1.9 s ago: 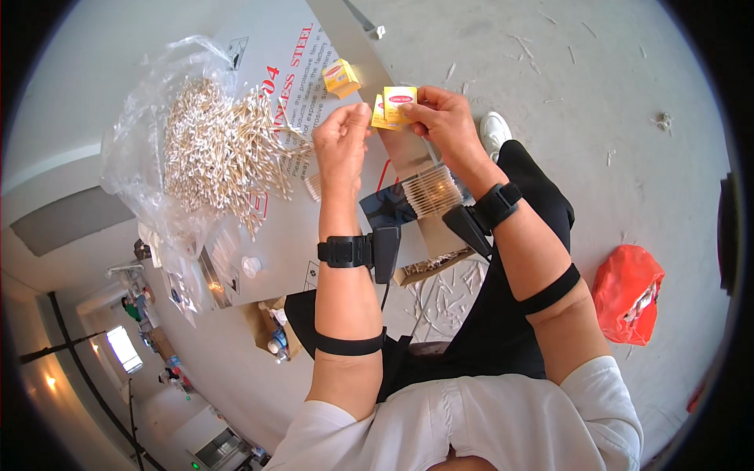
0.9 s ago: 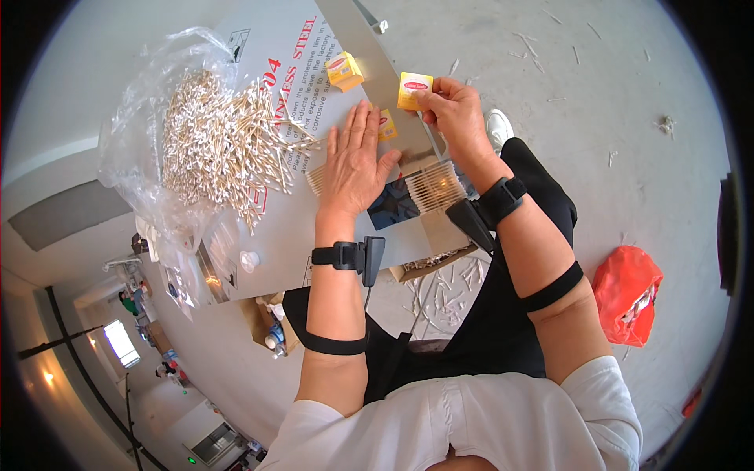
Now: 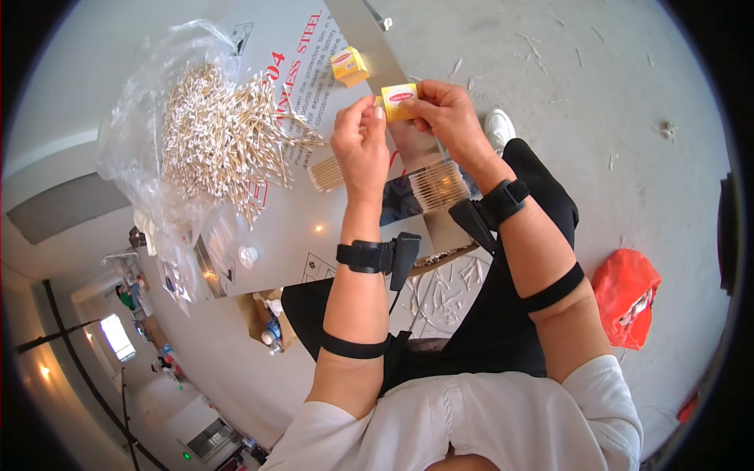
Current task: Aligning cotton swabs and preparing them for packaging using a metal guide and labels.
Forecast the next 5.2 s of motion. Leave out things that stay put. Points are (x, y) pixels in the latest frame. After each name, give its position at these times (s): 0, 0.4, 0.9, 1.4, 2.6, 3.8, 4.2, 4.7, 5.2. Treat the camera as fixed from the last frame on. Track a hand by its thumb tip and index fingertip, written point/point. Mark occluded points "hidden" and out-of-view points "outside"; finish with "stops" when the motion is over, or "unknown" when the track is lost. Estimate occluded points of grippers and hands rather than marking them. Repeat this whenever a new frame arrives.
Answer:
stack of yellow labels: (399, 101) (392, 109) (404, 130) (403, 141) (407, 131) (405, 119) stops
left hand: (377, 109)/(371, 94) (381, 106)/(380, 101) (390, 103)/(388, 111) (381, 102)/(378, 120) (364, 106)/(357, 118) (385, 112)/(385, 119) (373, 123)/(365, 127) (392, 114)/(391, 117) (385, 108)/(381, 117)
right hand: (405, 101)/(404, 106) (399, 107)/(398, 104) (403, 113)/(399, 117) (394, 120)/(396, 126) (399, 110)/(404, 112) (403, 110)/(402, 103) (407, 102)/(409, 98) (404, 101)/(403, 96) (403, 105)/(404, 101)

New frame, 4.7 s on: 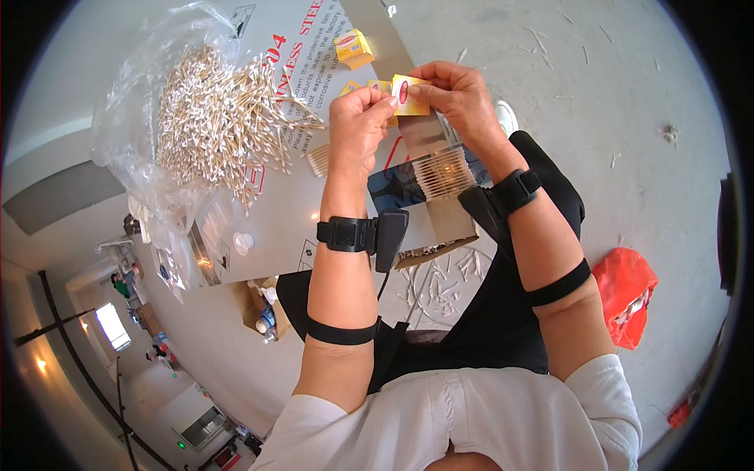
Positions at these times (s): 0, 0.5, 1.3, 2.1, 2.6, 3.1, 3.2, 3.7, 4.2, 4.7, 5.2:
stack of yellow labels: (410, 95) (410, 98) (411, 95) (432, 74) (396, 42) (389, 46) (387, 44) stops
yellow label with red oval: (392, 120) (392, 120) (392, 120) (392, 120) (392, 120) (392, 120) (392, 120) (392, 120) (392, 120) (385, 118) (421, 188)
yellow label with red oval: hidden (387, 106) hidden (370, 106) (370, 107) (370, 107) (370, 107) (370, 107) (376, 103) (370, 109) (401, 183)
left hand: (397, 98)/(395, 102) (389, 92)/(384, 101) (380, 88)/(376, 92) (350, 110)/(343, 96) (368, 124)/(359, 99) (372, 124)/(362, 99) (373, 123)/(362, 98) (372, 111)/(365, 90) (374, 106)/(367, 85) (367, 99)/(365, 90) (397, 162)/(395, 160)
right hand: (410, 85)/(408, 80) (409, 89)/(409, 86) (413, 83)/(415, 80) (434, 62)/(434, 62) (401, 37)/(407, 31) (392, 45)/(402, 41) (385, 44)/(398, 37) (398, 33)/(407, 22) (394, 98)/(395, 83) (395, 94)/(394, 78) (492, 149)/(497, 155)

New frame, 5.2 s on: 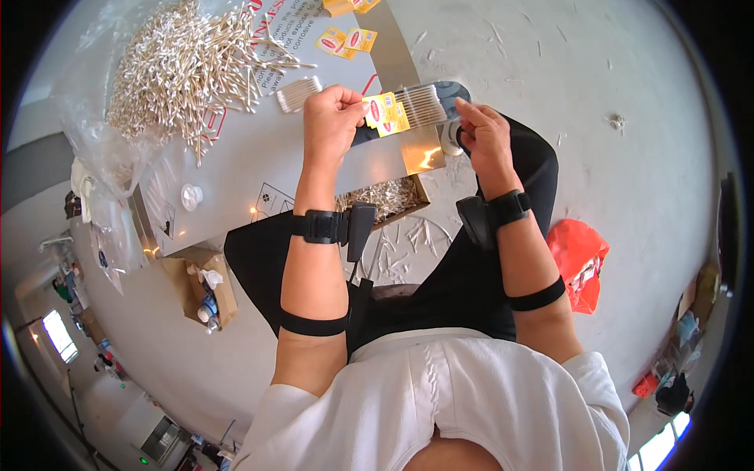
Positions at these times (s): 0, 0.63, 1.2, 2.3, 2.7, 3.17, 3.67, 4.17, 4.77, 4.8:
yellow label with red oval: (395, 121) (365, 69) (362, 42) hidden hidden hidden hidden hidden hidden hidden
yellow label with red oval: (379, 110) (349, 57) (337, 34) (352, 37) (387, 106) (391, 114) (396, 110) (404, 108) (413, 109) (413, 109)
left hand: (368, 102)/(366, 101) (340, 56)/(335, 55) (326, 29)/(321, 32) (335, 30)/(334, 36) (375, 98)/(369, 106) (378, 108)/(374, 113) (383, 102)/(377, 105) (388, 102)/(384, 105) (397, 105)/(389, 111) (398, 105)/(390, 111)
right hand: (457, 100)/(459, 108) (374, 60)/(378, 51) (360, 43)/(364, 40) (358, 35)/(362, 39) (464, 76)/(475, 79) (429, 95)/(441, 101) (429, 96)/(436, 103) (430, 94)/(432, 97) (435, 83)/(434, 87) (435, 83)/(433, 87)

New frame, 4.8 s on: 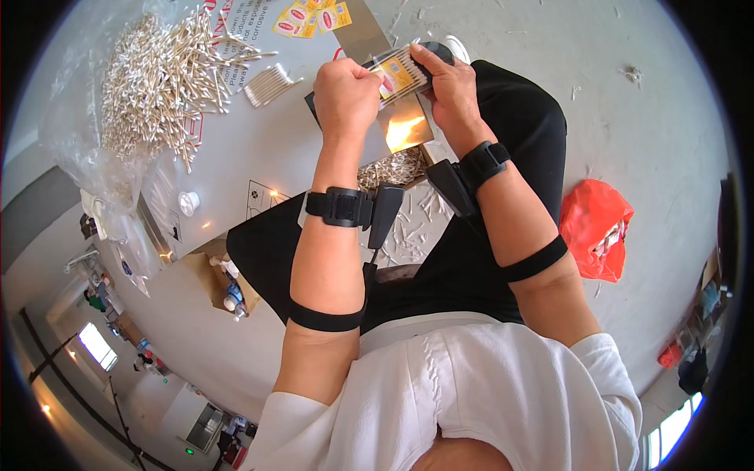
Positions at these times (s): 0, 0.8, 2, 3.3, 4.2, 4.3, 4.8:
shiny metal guide with bagged swabs: (388, 80) (378, 82) (383, 77) (384, 78) (377, 80) (379, 82) (352, 90)
left hand: (376, 75)/(369, 83) (412, 116)/(350, 80) (417, 113)/(358, 68) (412, 114)/(374, 70) (414, 113)/(349, 74) (413, 112)/(349, 74) (255, 104)/(246, 85)
right hand: (413, 45)/(413, 50) (411, 40)/(411, 45) (420, 52)/(423, 60) (418, 68)/(424, 73) (414, 42)/(413, 51) (424, 43)/(420, 50) (356, 81)/(361, 72)

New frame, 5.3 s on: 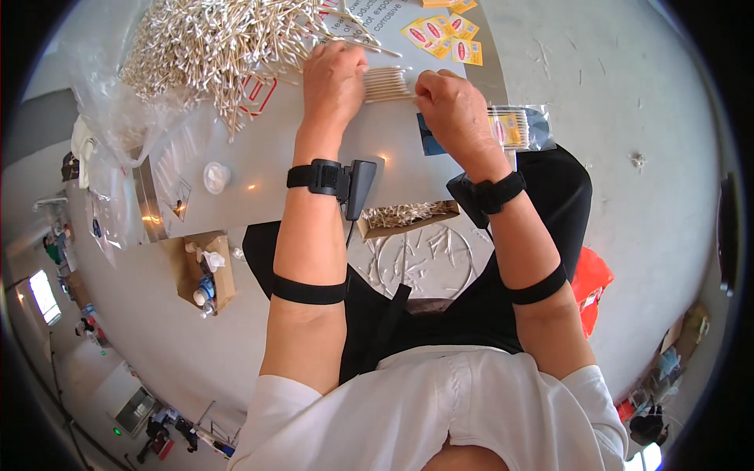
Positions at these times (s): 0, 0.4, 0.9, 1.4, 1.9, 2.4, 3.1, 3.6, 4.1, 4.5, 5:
row of cotton swabs: (385, 84) (400, 96) (404, 124) (404, 126) (392, 130) (392, 133) (393, 133) (392, 133) (400, 136) (400, 140) (402, 134)
left hand: (360, 65)/(360, 63) (381, 96)/(382, 87) (420, 154)/(384, 109) (433, 163)/(384, 114) (410, 160)/(354, 123) (415, 182)/(373, 143) (365, 143)/(364, 140) (368, 132)/(352, 103) (360, 106)/(350, 83) (346, 121)/(347, 94) (424, 196)/(389, 140)
right hand: (422, 98)/(425, 88) (417, 100)/(420, 82) (438, 127)/(441, 105) (443, 110)/(434, 92) (431, 84)/(409, 69) (424, 95)/(405, 81) (428, 99)/(411, 89) (435, 97)/(415, 83) (436, 103)/(418, 81) (445, 100)/(425, 82) (473, 122)/(453, 103)

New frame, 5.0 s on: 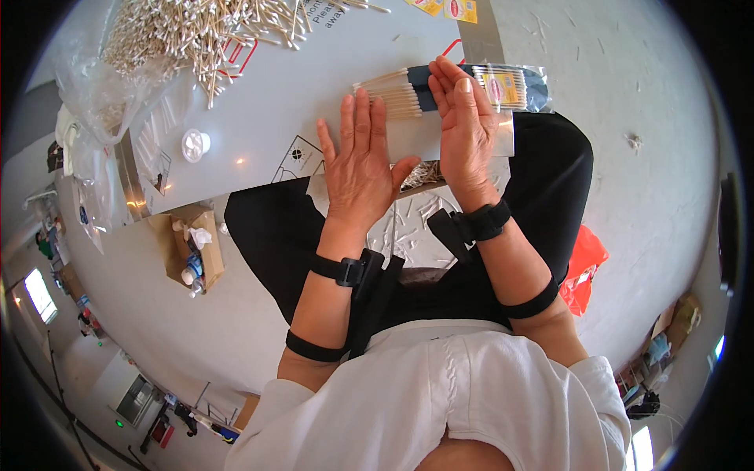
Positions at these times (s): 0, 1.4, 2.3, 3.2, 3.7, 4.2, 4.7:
single cotton swab: hidden (362, 9) (383, 54) hidden hidden hidden hidden
left hand: (414, 159)/(376, 99) (342, 21)/(342, 4) (365, 66)/(361, 62) (326, 58)/(333, 34) (321, 71)/(315, 50) (416, 143)/(374, 81) unknown
right hand: (466, 78)/(444, 61) (447, 64)/(426, 53) (412, 45)/(396, 25) (416, 57)/(404, 35) (430, 62)/(423, 42) (433, 115)/(432, 109) (425, 116)/(423, 111)

